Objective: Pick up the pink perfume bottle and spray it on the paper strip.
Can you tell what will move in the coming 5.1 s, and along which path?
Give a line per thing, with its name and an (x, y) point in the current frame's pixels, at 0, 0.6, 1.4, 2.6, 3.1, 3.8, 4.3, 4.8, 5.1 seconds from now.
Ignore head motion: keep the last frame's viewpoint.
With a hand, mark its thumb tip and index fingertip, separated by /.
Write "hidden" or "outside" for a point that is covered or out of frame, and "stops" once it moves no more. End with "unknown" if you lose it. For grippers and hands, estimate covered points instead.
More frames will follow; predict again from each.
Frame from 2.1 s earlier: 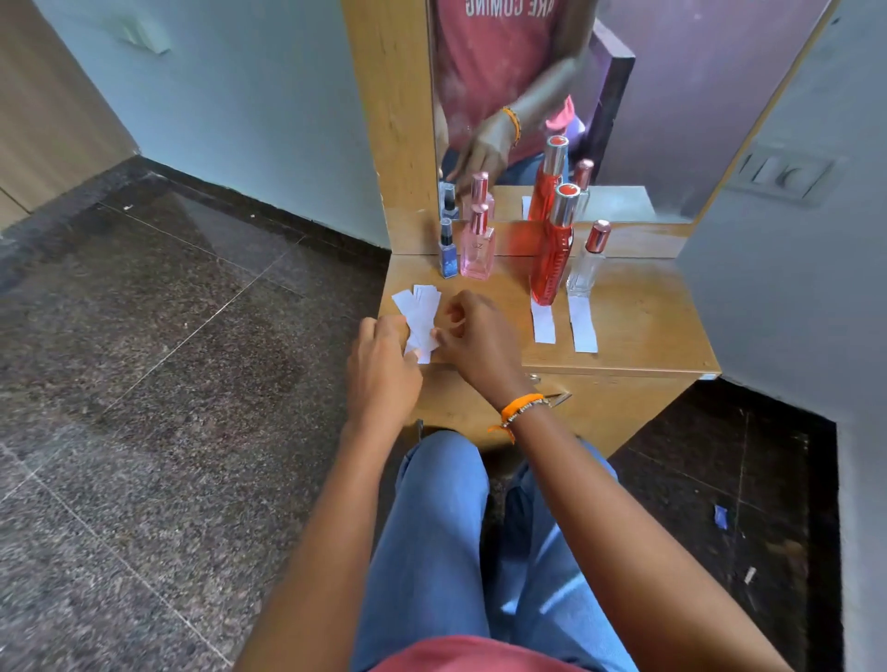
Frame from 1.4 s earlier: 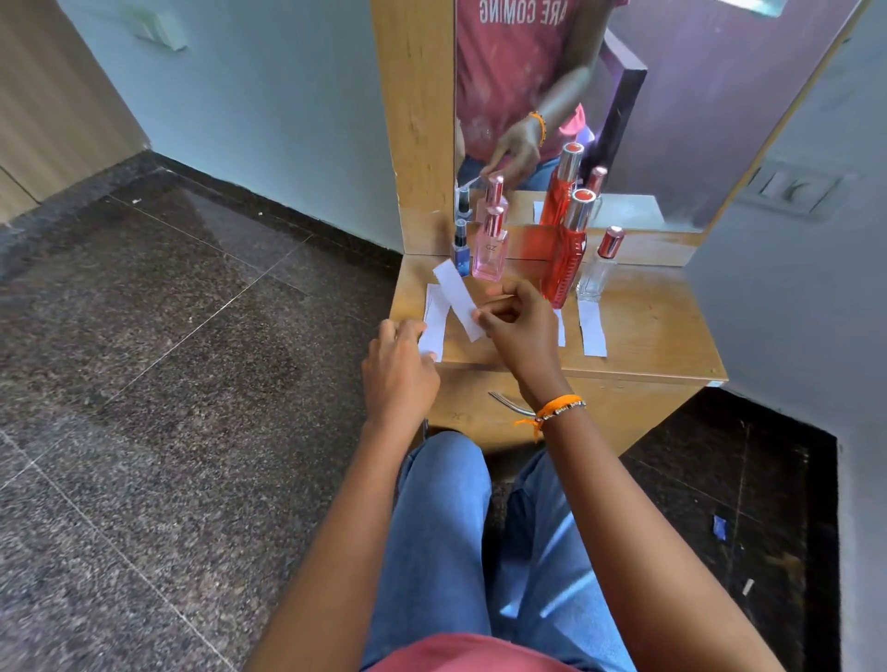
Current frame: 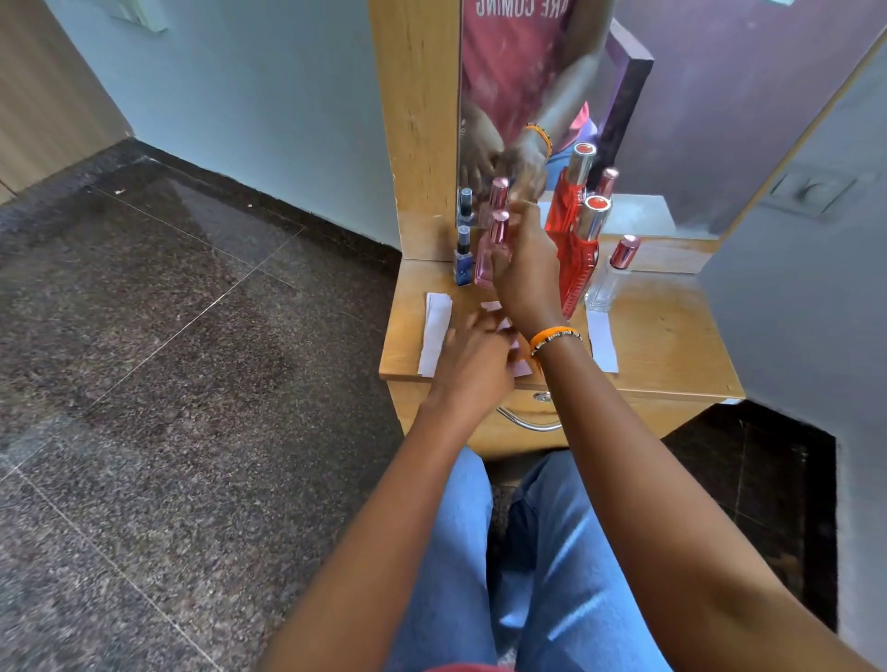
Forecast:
pink perfume bottle: (489, 258) (531, 261) (549, 325) (550, 369) (572, 344) (601, 346) (609, 357) (612, 345) (606, 348)
metallic pink bottle cap: (499, 226) (556, 215) (568, 283) (643, 346) stops
white paper strip: (507, 337) (515, 365) (521, 318) (521, 318) (520, 317) (517, 317) (525, 324) (543, 356) (554, 363)
left hand: (509, 349)/(517, 328) (504, 335)/(508, 316) (508, 295)/(521, 282) (556, 341)/(563, 335) (566, 309)/(578, 307) (507, 327)/(507, 275) (530, 307)/(546, 325) (555, 346)/(553, 313) (568, 356)/(568, 315)
right hand: (502, 250)/(508, 212) (545, 241)/(577, 196) (560, 309)/(592, 266) (649, 355)/(651, 331) (549, 362)/(570, 311) (579, 363)/(590, 322) (602, 348)/(583, 306) (579, 357)/(609, 285) (579, 351)/(587, 285)

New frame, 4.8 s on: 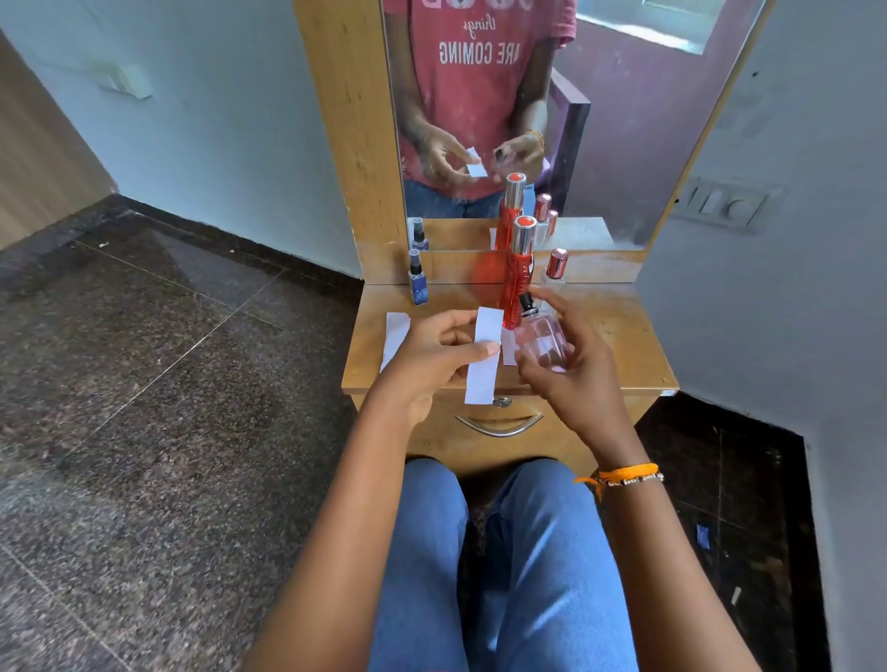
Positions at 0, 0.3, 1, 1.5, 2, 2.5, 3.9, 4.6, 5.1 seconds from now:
pink perfume bottle: (542, 341) (539, 345) (540, 345) (624, 348) (628, 344) (636, 348) (567, 367) (582, 363) (583, 356)
metallic pink bottle cap: (593, 352) (593, 352) (593, 352) (593, 352) (593, 352) (593, 352) (559, 324) (595, 311) (596, 309)
white paper strip: (484, 356) (494, 362) (498, 365) (509, 370) (578, 361) (578, 350) (570, 334) stops
left hand: (495, 347)/(493, 318) (507, 355)/(506, 319) (509, 357)/(505, 321) (524, 355)/(504, 336) (582, 357)/(565, 338) (585, 369)/(583, 339) (567, 329)/(565, 304) (582, 377)/(585, 354) (583, 370)/(581, 348)
right hand: (517, 356)/(534, 288) (518, 351)/(517, 290) (526, 354)/(523, 294) (588, 346)/(625, 318) (598, 348)/(631, 316) (603, 345)/(643, 318) (535, 366)/(575, 310) (615, 310)/(598, 289) (565, 345)/(599, 298)

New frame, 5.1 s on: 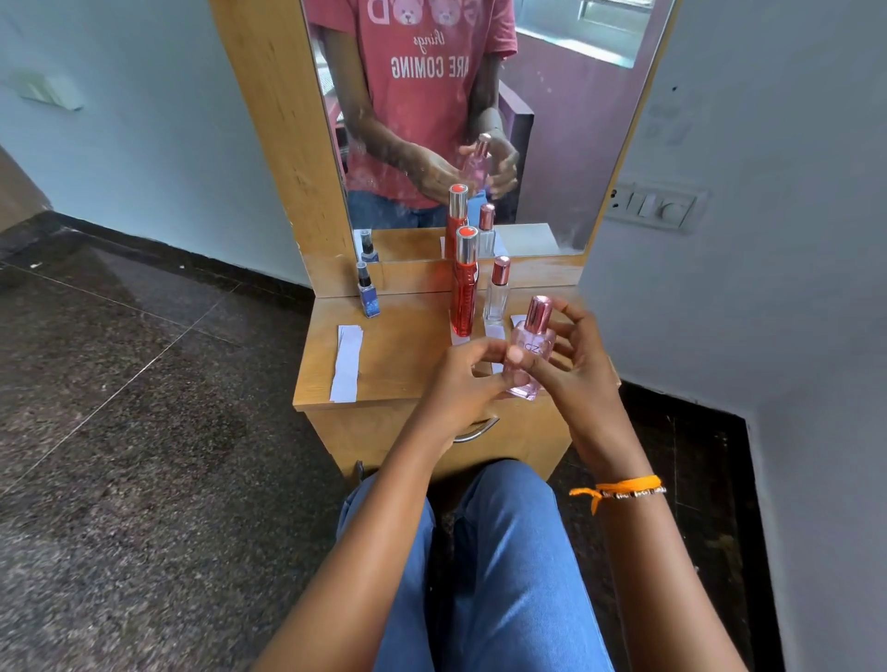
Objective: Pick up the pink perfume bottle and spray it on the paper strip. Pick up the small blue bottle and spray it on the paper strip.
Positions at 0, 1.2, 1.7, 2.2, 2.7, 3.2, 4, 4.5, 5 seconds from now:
pink perfume bottle: (528, 359) (528, 303) stops
metallic pink bottle cap: (538, 313) (534, 272) stops
white paper strip: (346, 363) (346, 363) (346, 363) (344, 359) (362, 343) (417, 368) (425, 385) stops
small blue spray bottle: (367, 295) (367, 295) (367, 295) (367, 295) (367, 295) (367, 295) (370, 302) (406, 334) (417, 358)
small clear plastic cap: (362, 269) (362, 269) (362, 269) (362, 269) (362, 269) (362, 269) (369, 272) (416, 299) (427, 321)
left hand: (528, 372)/(526, 351) (456, 354)/(484, 344) (346, 362)/(337, 345) (347, 368)/(338, 350) (358, 351)/(352, 333) (388, 367)/(392, 341) (335, 345)/(350, 311) (403, 344)/(414, 326) (419, 320)/(440, 333)
right hand: (508, 350)/(539, 303) (527, 311)/(566, 297) (354, 356)/(357, 319) (353, 351)/(351, 314) (375, 328)/(387, 319) (428, 355)/(416, 344) (363, 310)/(375, 297) (405, 302)/(413, 296) (422, 310)/(421, 319)

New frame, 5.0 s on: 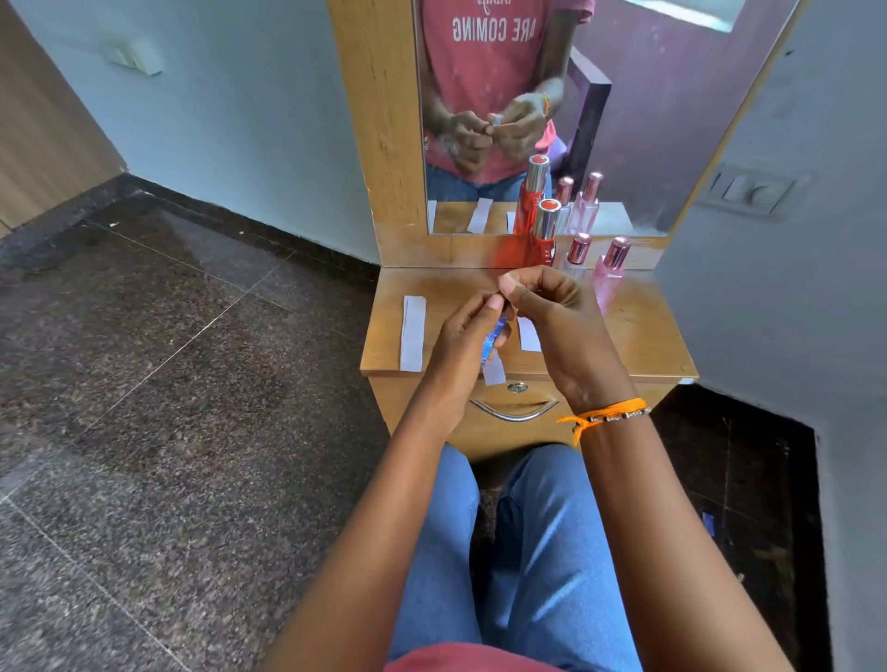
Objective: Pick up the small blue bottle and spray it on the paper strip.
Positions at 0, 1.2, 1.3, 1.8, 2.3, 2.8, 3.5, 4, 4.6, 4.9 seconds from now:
white paper strip: (493, 367) (493, 367) (493, 367) (486, 348) (479, 341) (494, 363) (506, 375) (502, 375) (484, 353) (481, 363)
small blue spray bottle: (493, 333) (493, 331) (499, 324) (544, 317) (554, 329) (538, 333) (525, 347) (545, 333) (532, 328) (542, 329)
small clear plastic cap: (507, 295) hidden hidden (514, 342) (514, 342) hidden hidden hidden hidden hidden
left hand: (497, 293)/(520, 309) (490, 314)/(495, 301) (494, 310)/(498, 298) (485, 325)/(465, 312) (490, 327)/(472, 320) (501, 345)/(493, 330) (512, 355)/(511, 335) (506, 355)/(504, 337) (496, 339)/(479, 314) (475, 311)/(467, 281)
right hand: (501, 284)/(499, 293) (514, 333)/(499, 292) (492, 342)/(490, 298) (528, 338)/(530, 305) (544, 321)/(547, 266) (523, 337)/(516, 290) (514, 350)/(501, 304) (538, 341)/(533, 288) (513, 334)/(526, 300) (515, 336)/(534, 302)

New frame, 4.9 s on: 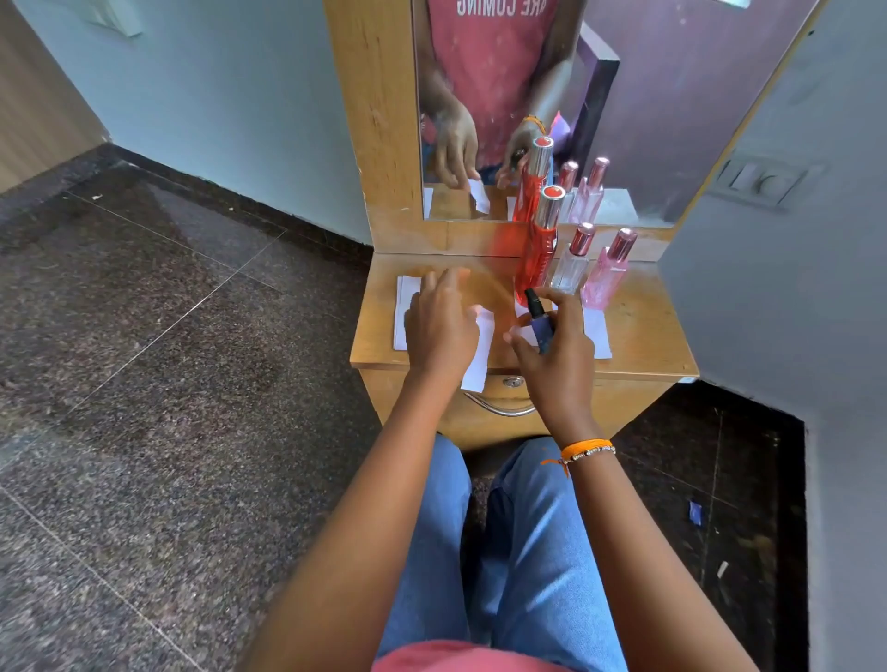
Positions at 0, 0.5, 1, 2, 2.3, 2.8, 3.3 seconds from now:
white paper strip: (480, 349) (480, 349) (483, 345) (489, 338) (518, 350) (637, 347) (639, 321)
small blue spray bottle: (541, 324) (534, 326) (506, 356) (547, 356) (571, 352) (680, 334) (663, 300)
small clear plastic cap: hidden hidden (494, 309) (543, 330) (571, 327) (682, 309) (661, 280)
left hand: (472, 303)/(464, 270) (508, 323)/(516, 325) (496, 290)/(520, 310) (482, 321)/(469, 300) (517, 324)/(495, 295) (584, 341)/(582, 318) (600, 352)/(630, 329)
right hand: (513, 331)/(534, 295) (492, 334)/(530, 280) (485, 355)/(507, 320) (530, 348)/(545, 315) (538, 339)/(564, 321) (637, 325)/(682, 312) (638, 309)/(668, 284)

